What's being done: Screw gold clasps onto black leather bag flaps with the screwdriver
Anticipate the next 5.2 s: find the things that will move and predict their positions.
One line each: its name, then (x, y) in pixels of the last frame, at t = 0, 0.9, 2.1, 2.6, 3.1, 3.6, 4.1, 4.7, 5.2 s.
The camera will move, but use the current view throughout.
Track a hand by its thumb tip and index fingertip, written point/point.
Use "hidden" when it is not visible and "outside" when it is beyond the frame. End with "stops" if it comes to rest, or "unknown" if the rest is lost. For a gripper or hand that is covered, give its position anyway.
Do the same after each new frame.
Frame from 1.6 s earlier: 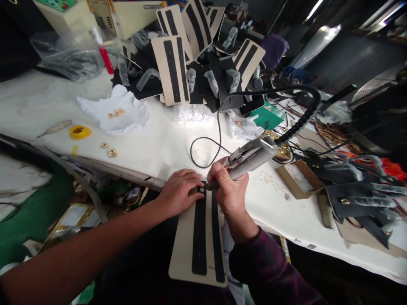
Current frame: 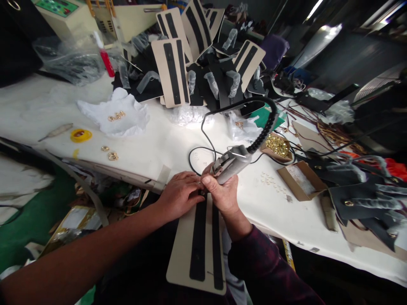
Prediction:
grey electric screwdriver: (228, 166) (235, 174) stops
black leather bag flap with striped beige back: (198, 242) (207, 201) hidden hidden (213, 211) (198, 229) (165, 220) (100, 225) (101, 235)
gold clasp: (113, 156) (113, 156) (113, 156) (113, 156) (113, 156) (113, 156) (113, 156) (110, 154) (123, 150)
left hand: (204, 196)/(207, 188) (204, 201)/(203, 191) (217, 223)/(228, 195) unknown

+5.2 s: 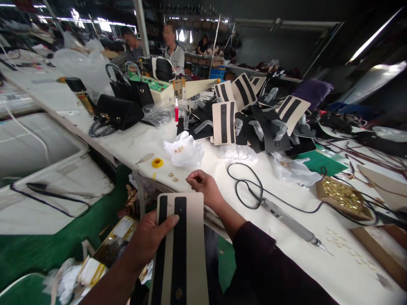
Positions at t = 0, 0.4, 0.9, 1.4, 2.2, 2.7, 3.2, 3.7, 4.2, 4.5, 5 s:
black leather bag flap with striped beige back: (180, 252) (229, 267) outside outside outside (268, 284) (255, 278) (251, 283) (250, 284) (247, 281) (250, 282)
gold clasp: (189, 180) (254, 244) outside outside (301, 302) hidden hidden hidden hidden hidden hidden
left hand: (180, 216)/(181, 214) (212, 256)/(230, 252) (249, 296)/(276, 300) (259, 299)/(284, 303) (265, 288)/(289, 300) (283, 254)/(273, 246) (267, 239)/(263, 222) (260, 239)/(263, 223) (264, 243)/(268, 238) stops
right hand: (188, 178)/(188, 181) (255, 238)/(243, 232) outside/(289, 300) outside outside (297, 262)/(291, 256) (276, 238)/(281, 242) (270, 240)/(279, 245) (267, 239)/(267, 236) (269, 236)/(267, 228) (272, 238)/(271, 226)

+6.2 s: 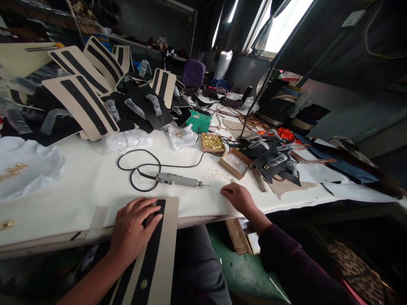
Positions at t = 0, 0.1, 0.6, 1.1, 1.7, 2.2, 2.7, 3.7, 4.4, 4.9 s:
grey electric screwdriver: (179, 180) (179, 180) (179, 180) (179, 180) (179, 180) (179, 180) (179, 180) (169, 171) (160, 176) (156, 179)
black leather bag flap with striped beige back: (150, 254) (148, 258) (148, 259) (148, 262) stops
right hand: (224, 191)/(222, 192) (223, 189)/(222, 192) (220, 188)/(221, 190) (161, 207)/(161, 211) (161, 208)/(162, 208) (161, 207)/(164, 207) (164, 197)/(167, 200) (146, 185)/(157, 192) (137, 193)/(153, 200) (137, 195)/(151, 202)

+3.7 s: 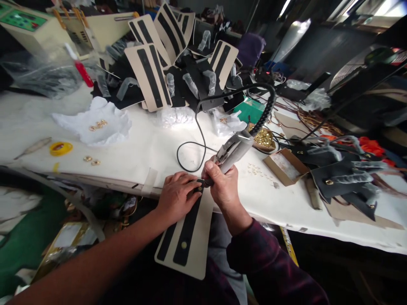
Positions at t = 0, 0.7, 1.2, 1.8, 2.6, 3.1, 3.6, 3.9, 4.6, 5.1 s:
grey electric screwdriver: (230, 154) (222, 157) (218, 160) (221, 157) (215, 161) (216, 159) (216, 146) (223, 162) (236, 175) (236, 175)
black leather bag flap with striped beige back: (186, 230) (186, 230) (186, 230) (186, 230) (186, 229) (185, 230) (186, 228) (189, 227) (197, 232) hidden
small gold screw: hidden hidden hidden hidden hidden hidden (200, 190) (201, 190) (197, 198) hidden
left hand: (199, 192)/(201, 185) (198, 192)/(201, 186) (198, 192)/(202, 183) (198, 192)/(201, 185) (198, 190)/(201, 185) (198, 192)/(203, 184) (198, 191)/(201, 181) (197, 191)/(195, 174) (190, 201)/(173, 172) (106, 261)/(126, 229)
right hand: (205, 162)/(209, 173) (196, 167)/(204, 178) (194, 169)/(202, 180) (197, 168)/(203, 179) (192, 175)/(201, 180) (194, 171)/(201, 179) (212, 153)/(216, 152) (223, 167)/(227, 157) (214, 194)/(210, 174) unknown

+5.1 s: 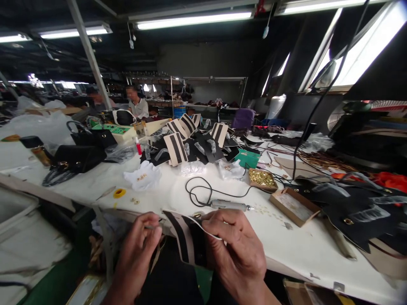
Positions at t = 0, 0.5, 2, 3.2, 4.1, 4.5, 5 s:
black leather bag flap with striped beige back: (189, 237) (182, 230) (185, 190) (192, 189) (189, 198) (211, 211) (199, 208)
gold clasp: hidden (188, 229) hidden hidden (197, 214) (212, 238) (198, 199)
left hand: (158, 228)/(162, 228) (162, 210)/(185, 218) (191, 214)/(192, 212) (185, 215)/(193, 223) (193, 204)/(189, 199) (206, 222)/(209, 218) (199, 203)/(201, 200)
right hand: (212, 228)/(202, 224) (204, 266)/(188, 260) (198, 219)/(202, 231) (185, 223)/(185, 236) (211, 215)/(207, 233) (222, 207)/(214, 208) (223, 209)/(222, 196)

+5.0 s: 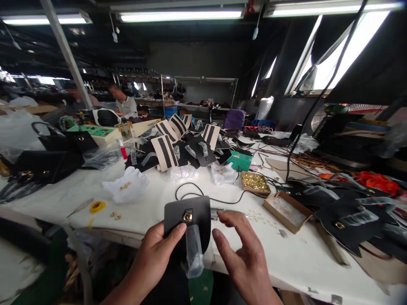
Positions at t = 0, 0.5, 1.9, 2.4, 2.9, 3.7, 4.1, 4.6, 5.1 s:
black leather bag flap with striped beige back: (188, 229) (188, 238) (185, 236) (193, 228) (195, 233) (202, 236) (202, 236) (200, 230) (199, 232)
gold clasp: (188, 217) hidden hidden hidden (201, 234) (206, 231) (205, 229) (202, 229) (202, 228)
left hand: (187, 224)/(191, 217) (188, 234)/(193, 235) (186, 242)/(191, 245) (197, 239)/(197, 239) (197, 238)/(200, 231) (202, 236)/(204, 227) (201, 240)/(200, 229) (201, 236)/(206, 227) (201, 237)/(207, 231)
right hand: (216, 231)/(215, 214) (193, 229)/(191, 233) unknown

